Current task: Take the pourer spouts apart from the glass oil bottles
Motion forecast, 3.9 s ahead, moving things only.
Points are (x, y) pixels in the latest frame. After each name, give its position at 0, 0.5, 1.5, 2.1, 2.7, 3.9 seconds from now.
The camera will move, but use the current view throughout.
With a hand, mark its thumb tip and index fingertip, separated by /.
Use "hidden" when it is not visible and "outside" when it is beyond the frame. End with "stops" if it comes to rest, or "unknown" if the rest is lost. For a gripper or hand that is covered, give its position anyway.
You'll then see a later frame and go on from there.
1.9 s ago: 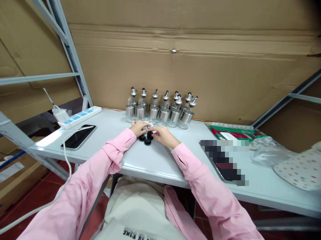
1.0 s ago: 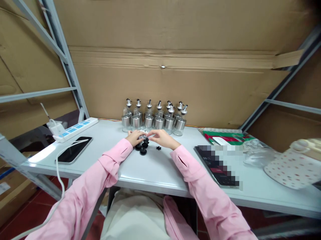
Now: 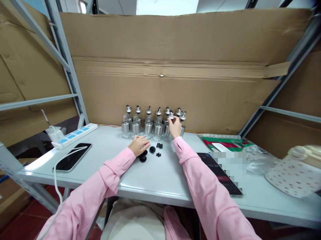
glass oil bottle with steel sleeve: (168, 130) (174, 134) (155, 148) (166, 132) (172, 135) (168, 131)
silver pourer spout: (172, 116) (185, 118) (164, 129) (185, 120) (184, 123) (178, 124)
black pourer stopper: hidden hidden hidden (183, 125) (183, 127) (178, 129)
small black spout cap: (172, 111) (187, 113) hidden (188, 114) (184, 119) (178, 119)
left hand: (149, 144)/(148, 147) (152, 148)/(154, 140) (160, 161)/(156, 146) (149, 143)/(150, 137) (150, 150)/(154, 147) (135, 144)/(138, 145)
right hand: (169, 119)/(171, 117) (182, 119)/(183, 116) (164, 132)/(160, 127) (170, 124)/(180, 119) (174, 128)/(182, 123) (174, 130)/(177, 123)

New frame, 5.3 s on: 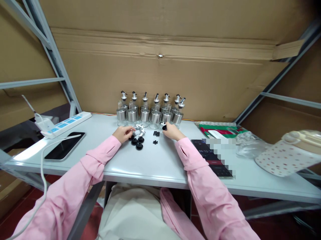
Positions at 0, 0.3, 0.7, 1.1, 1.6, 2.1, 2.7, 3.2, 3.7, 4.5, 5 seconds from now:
silver pourer spout: hidden (164, 117) (152, 121) (150, 122) (146, 127) (148, 128) stops
black pourer stopper: (165, 127) (164, 121) (153, 126) (150, 126) (147, 131) stops
small black spout cap: hidden hidden hidden hidden hidden (159, 123) (162, 132) (159, 134) hidden hidden hidden
left hand: (131, 132)/(135, 131) (134, 127)/(136, 121) (154, 131)/(154, 122) (150, 130)/(151, 124) (152, 133)/(149, 126) (151, 131)/(148, 130) stops
right hand: (163, 130)/(165, 127) (160, 120)/(163, 119) (149, 127)/(151, 125) (154, 122)/(153, 120) (151, 125)/(148, 121) (161, 117)/(158, 123) (162, 132)/(161, 129) (160, 138)/(158, 135) (155, 135)/(155, 135) (155, 135)/(154, 135) (151, 135)/(152, 135)

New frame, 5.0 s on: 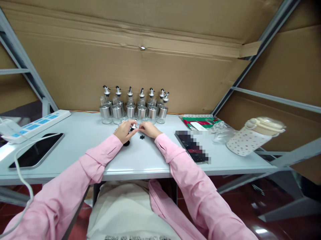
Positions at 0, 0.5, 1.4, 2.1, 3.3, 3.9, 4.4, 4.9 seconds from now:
silver pourer spout: (133, 126) (133, 126) (133, 126) (133, 126) (116, 112) (116, 119) (121, 121) (126, 122)
black pourer stopper: (131, 129) (132, 129) (132, 129) (132, 130) (116, 117) (115, 125) (120, 127) (124, 126)
left hand: (136, 129)/(136, 125) (137, 129)/(136, 124) (137, 130)/(136, 125) (138, 130)/(137, 125) (122, 116)/(112, 109) (123, 121)/(118, 119) (127, 125)/(122, 120) (130, 124)/(128, 121)
right hand: (138, 130)/(139, 131) (142, 126)/(145, 131) (141, 132)/(141, 133) (139, 132)/(142, 134) (133, 121)/(135, 123) (120, 112)/(118, 116) (121, 112)/(122, 117) (126, 111)/(129, 117)

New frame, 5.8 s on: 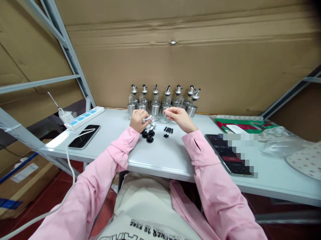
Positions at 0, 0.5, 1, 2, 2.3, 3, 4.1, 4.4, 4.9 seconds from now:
silver pourer spout: (147, 119) (148, 121) (148, 120) (149, 121) (149, 121) (149, 121) (149, 121) (150, 121) (153, 122)
left hand: (153, 118)/(148, 119) (155, 120)/(150, 120) (154, 119)/(150, 120) (155, 120)/(151, 121) (155, 120)/(151, 120) (155, 120)/(151, 121) (156, 121)/(152, 121) (156, 121)/(152, 121) (155, 123)/(157, 122)
right hand: (165, 112)/(164, 113) (175, 137)/(171, 137) (172, 138)/(169, 137) (168, 138)/(171, 137) (172, 134)/(172, 138) (173, 139)/(170, 138) (166, 131)/(168, 137) (164, 134)/(167, 138) (155, 125)/(151, 127)

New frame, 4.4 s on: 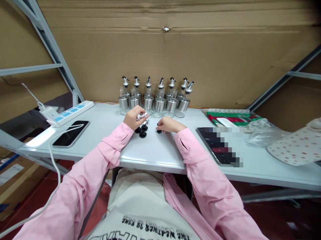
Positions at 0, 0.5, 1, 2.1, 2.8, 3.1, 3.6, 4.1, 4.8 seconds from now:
silver pourer spout: (142, 116) (145, 117) (150, 117) (151, 115) (150, 115) (150, 114) (151, 115) (152, 115) (144, 112)
black pourer stopper: hidden hidden hidden (155, 116) (153, 115) (153, 114) (155, 114) (155, 115) (149, 113)
left hand: (148, 115)/(144, 116) (147, 117)/(149, 116) (148, 115)/(152, 111) (151, 118)/(148, 116) (149, 111)/(143, 121) (150, 112)/(147, 121) (151, 119)/(149, 116) (149, 111)/(143, 122) (143, 103)/(136, 117)
right hand: (158, 129)/(161, 132) (147, 119)/(144, 122) (149, 109)/(149, 117) (154, 107)/(155, 118) (154, 109)/(156, 120) (155, 109)/(156, 118) (155, 106)/(157, 119) (158, 108)/(157, 120) (149, 114)/(144, 112)

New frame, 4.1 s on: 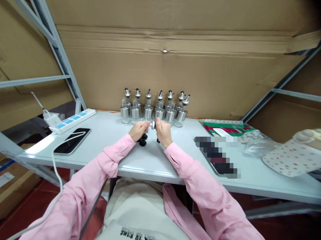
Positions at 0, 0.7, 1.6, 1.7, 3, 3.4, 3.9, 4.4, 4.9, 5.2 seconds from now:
silver pourer spout: (152, 125) (145, 121) (147, 119) (147, 118) (141, 122) (142, 124) (142, 124) hidden hidden hidden
black pourer stopper: (155, 125) (149, 122) (151, 119) (151, 119) (155, 118) (151, 123) (149, 134) (148, 136) stops
left hand: (150, 121)/(144, 131) (144, 113)/(137, 126) (145, 113)/(143, 122) (145, 113)/(143, 121) (141, 121)/(141, 121) (142, 124)/(142, 122) (140, 126)/(142, 126) (139, 128)/(145, 130) (143, 129)/(145, 131) (138, 127)/(138, 124)
right hand: (158, 118)/(157, 129) (149, 123)/(145, 122) (152, 122)/(150, 119) (152, 122)/(151, 118) (155, 119)/(157, 118) (153, 125)/(150, 120) (153, 135)/(147, 134) (152, 136)/(145, 134) (152, 134)/(145, 133) (157, 129)/(153, 124)

